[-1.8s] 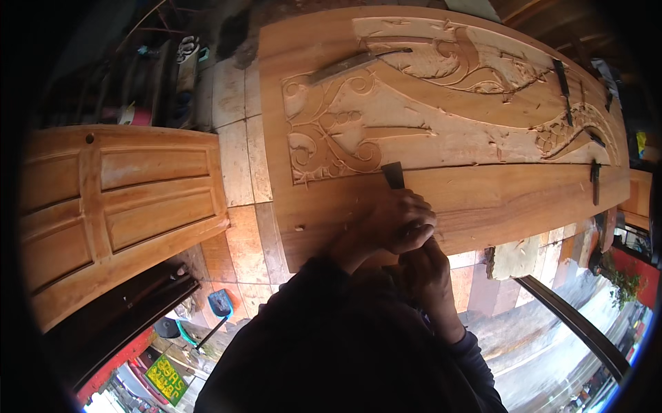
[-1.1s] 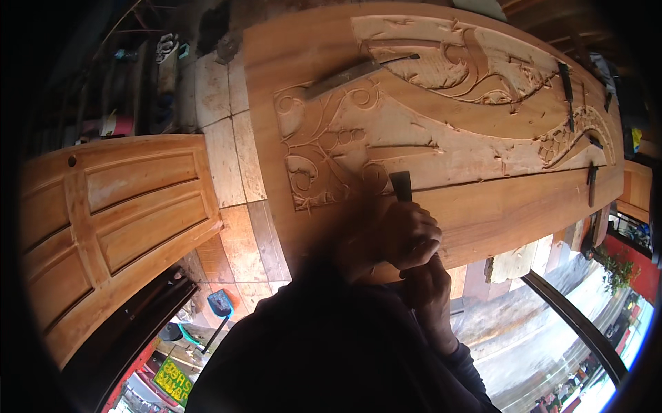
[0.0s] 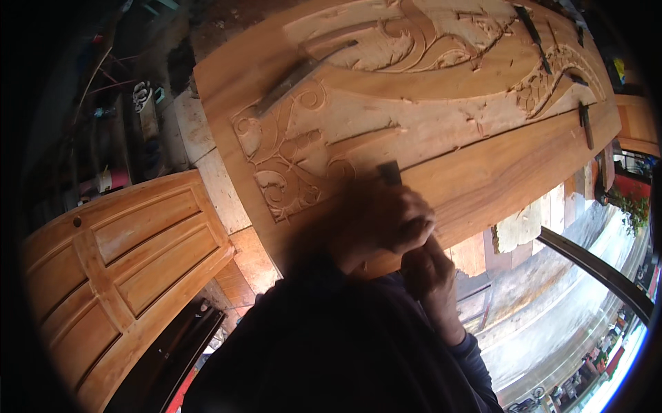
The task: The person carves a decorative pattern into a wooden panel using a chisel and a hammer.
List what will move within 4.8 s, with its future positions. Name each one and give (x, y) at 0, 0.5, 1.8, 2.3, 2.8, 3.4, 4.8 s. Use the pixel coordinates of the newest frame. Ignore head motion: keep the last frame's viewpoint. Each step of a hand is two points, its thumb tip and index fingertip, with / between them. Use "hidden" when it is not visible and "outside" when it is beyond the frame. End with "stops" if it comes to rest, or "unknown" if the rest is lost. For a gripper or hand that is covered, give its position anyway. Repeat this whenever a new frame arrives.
wide flat chisel with light wooden handle: (394, 184) (406, 165) (408, 161) (415, 184) (395, 179) (388, 183) (408, 154)
left hand: (431, 229)/(415, 227) (443, 207)/(425, 208) (448, 194)/(432, 196) (456, 243)/(441, 234) (434, 225)/(419, 229) (430, 222)/(418, 224) (440, 199)/(423, 199)
right hand: (412, 256)/(409, 232) (430, 225)/(415, 218) (436, 232)/(431, 208) (448, 248)/(430, 252) (418, 258)/(416, 235) (420, 251)/(413, 233) (427, 233)/(422, 224)

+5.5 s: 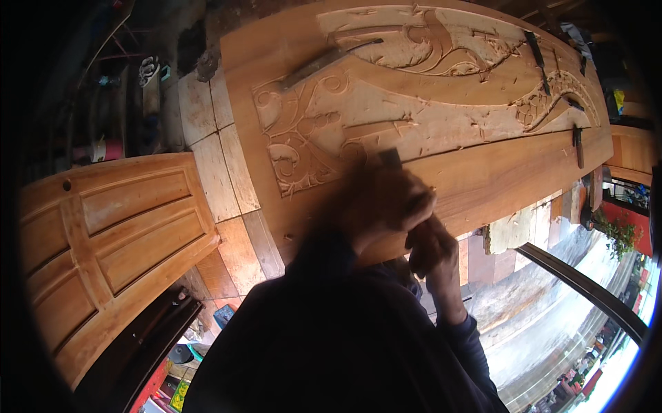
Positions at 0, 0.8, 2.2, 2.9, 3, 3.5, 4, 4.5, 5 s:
wide flat chisel with light wooden handle: (394, 168) (435, 149) (484, 194) (396, 232) (384, 212) (371, 186) (368, 188) (370, 182) (390, 147)
left hand: (432, 204)/(414, 206) (466, 193)/(450, 196) (414, 160)/(430, 141) (387, 242)/(399, 206) (384, 222)/(384, 186) (374, 195)/(376, 163) (372, 194)/(376, 161) (372, 193)/(366, 169) (399, 167)/(391, 138)
right hand: (419, 239)/(414, 221) (447, 218)/(446, 201) (469, 218)/(476, 200) (436, 236)/(434, 220) (449, 241)/(447, 226) (434, 268)/(444, 258) (430, 284)/(438, 281) (427, 289)/(433, 286) (428, 293)/(433, 291)

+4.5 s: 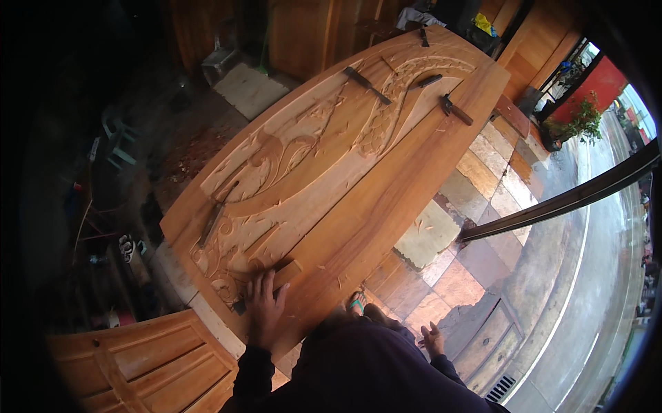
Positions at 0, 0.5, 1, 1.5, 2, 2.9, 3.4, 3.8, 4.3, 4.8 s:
wide flat chisel with light wooden handle: (277, 278) (270, 250) (271, 155) (273, 163) stops
claw hammer: (455, 109) (455, 109) (455, 109) (455, 109) (455, 109) (455, 109) (449, 117) (444, 170) (344, 255) (335, 256)
left hand: (286, 284)/(271, 271) (288, 258)/(271, 243) (288, 153)/(278, 139) (353, 165)/(347, 147) (350, 172)/(349, 159) (346, 160)/(346, 147) (350, 165)/(350, 159) (362, 169)/(358, 159) (308, 287)/(307, 261) (283, 338)/(286, 311)
right hand: (422, 327)/(430, 321) (421, 330)/(430, 325) (413, 346)/(422, 341) (416, 345)/(424, 341) (423, 322)/(428, 319) (470, 179)/(479, 165) (450, 125)/(452, 117) (447, 171)/(449, 161) (339, 254)/(352, 240) (337, 255)/(344, 245)

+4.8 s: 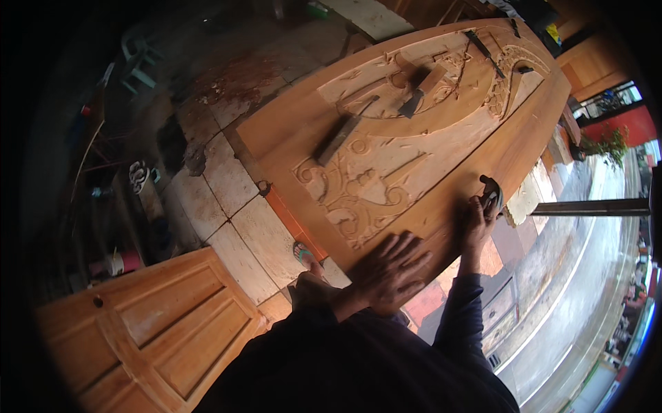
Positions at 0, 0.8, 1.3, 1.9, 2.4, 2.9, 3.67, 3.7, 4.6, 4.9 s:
wide flat chisel with light wooden handle: (423, 89) (423, 89) (423, 89) (423, 89) (423, 89) (445, 96) (479, 55) (479, 54) (488, 75) (487, 85)
claw hammer: (488, 200) (491, 210) (486, 220) (361, 234) (360, 245) (353, 250) (330, 244) (331, 246) (332, 231) (331, 237)
narrow bent chisel with block handle: (344, 133) (356, 130) (340, 82) (394, 53) (447, 63) (445, 60) (445, 60) (445, 60) (485, 73) (485, 84)
long dark chisel with mushroomed handle: (485, 53) (485, 53) (485, 53) (485, 53) (485, 53) (485, 53) (485, 53) (485, 53) (489, 63) (490, 83)
left hand: (422, 283)/(428, 251) (342, 164)/(352, 128) (314, 108)/(330, 85) (373, 61)/(390, 51) (436, 62)/(455, 57) (437, 97)/(448, 102) (477, 62)/(483, 56) (478, 60)/(485, 54) (475, 74)/(502, 71) (478, 85)/(494, 82)
right hand: (476, 200)/(482, 192) (480, 211)/(488, 208) (478, 217)/(485, 218) (364, 228)/(374, 241) (363, 233)/(373, 248) (357, 241)/(361, 251) (338, 235)/(335, 243) (337, 235)/(335, 243) (340, 221)/(347, 241) (337, 226)/(345, 249)

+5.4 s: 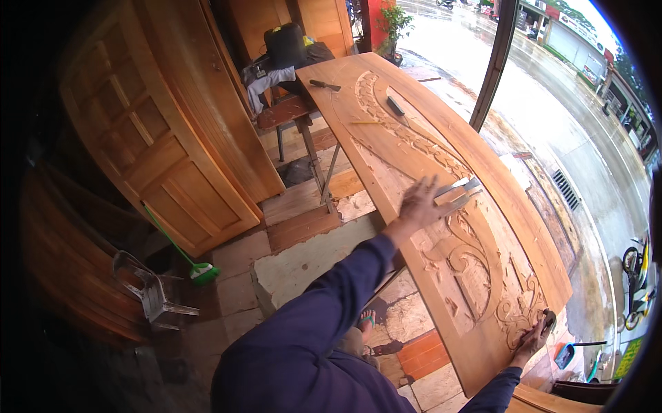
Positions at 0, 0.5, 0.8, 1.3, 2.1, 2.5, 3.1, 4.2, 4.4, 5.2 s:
claw hammer: (544, 325) (489, 320) (470, 277) (484, 288) (463, 275) (458, 277) (447, 273) (418, 246) (399, 208) (374, 152)
long dark chisel with mushroomed handle: (443, 190) (444, 191) (444, 191) (444, 191) (444, 191) (444, 191) (444, 191) (446, 156) (417, 112) (347, 51)
short dark chisel with flared blade: (325, 86) (325, 86) (325, 86) (325, 86) (325, 86) (323, 86) (397, 138) (439, 173) stops
left hand: (451, 206)/(434, 176) (307, 237)/(301, 235) (309, 239)/(309, 240) (312, 256)/(313, 249) (300, 172)/(306, 171) (317, 88)/(322, 78) (397, 137)/(396, 137) (434, 158)/(449, 149) (415, 113)/(429, 107) (354, 48)/(357, 50)
right hand: (544, 320)/(548, 316) (481, 312)/(499, 303) (461, 266)/(469, 263) (477, 275)/(485, 276) (456, 264)/(468, 269) (452, 264)/(465, 271) (446, 264)/(442, 270) (419, 232)/(431, 249) (399, 196)/(411, 215) (370, 146)/(386, 154)

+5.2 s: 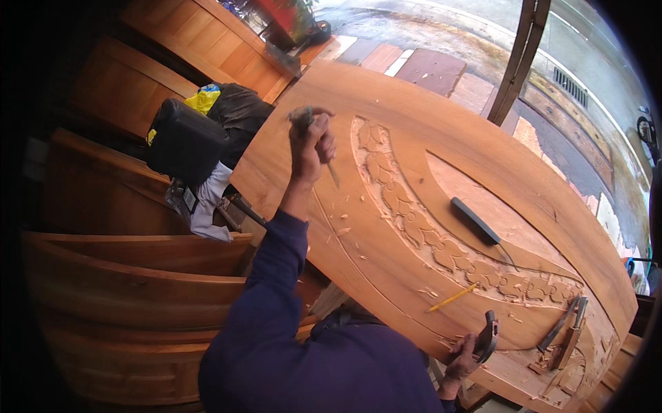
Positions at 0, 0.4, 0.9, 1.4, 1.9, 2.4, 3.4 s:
claw hammer: (482, 340) (487, 343) (485, 342) (487, 344) (504, 326) (511, 286) (351, 46)
long dark chisel with mushroomed handle: (314, 139) (331, 95) (338, 85) (333, 87) (337, 82) (334, 85) (352, 78)
left hand: (323, 117)/(330, 114) (344, 78)/(339, 87) (349, 71)/(348, 81) (342, 77)/(341, 87) (354, 74)/(350, 89) (350, 77)/(345, 91) (365, 76)/(363, 79)
right hand: (475, 335)/(493, 324) (478, 338)/(486, 331) (478, 336)/(497, 327) (479, 339)/(499, 332) (492, 318)/(519, 308) (494, 274)/(533, 264) (361, 49)/(339, 29)

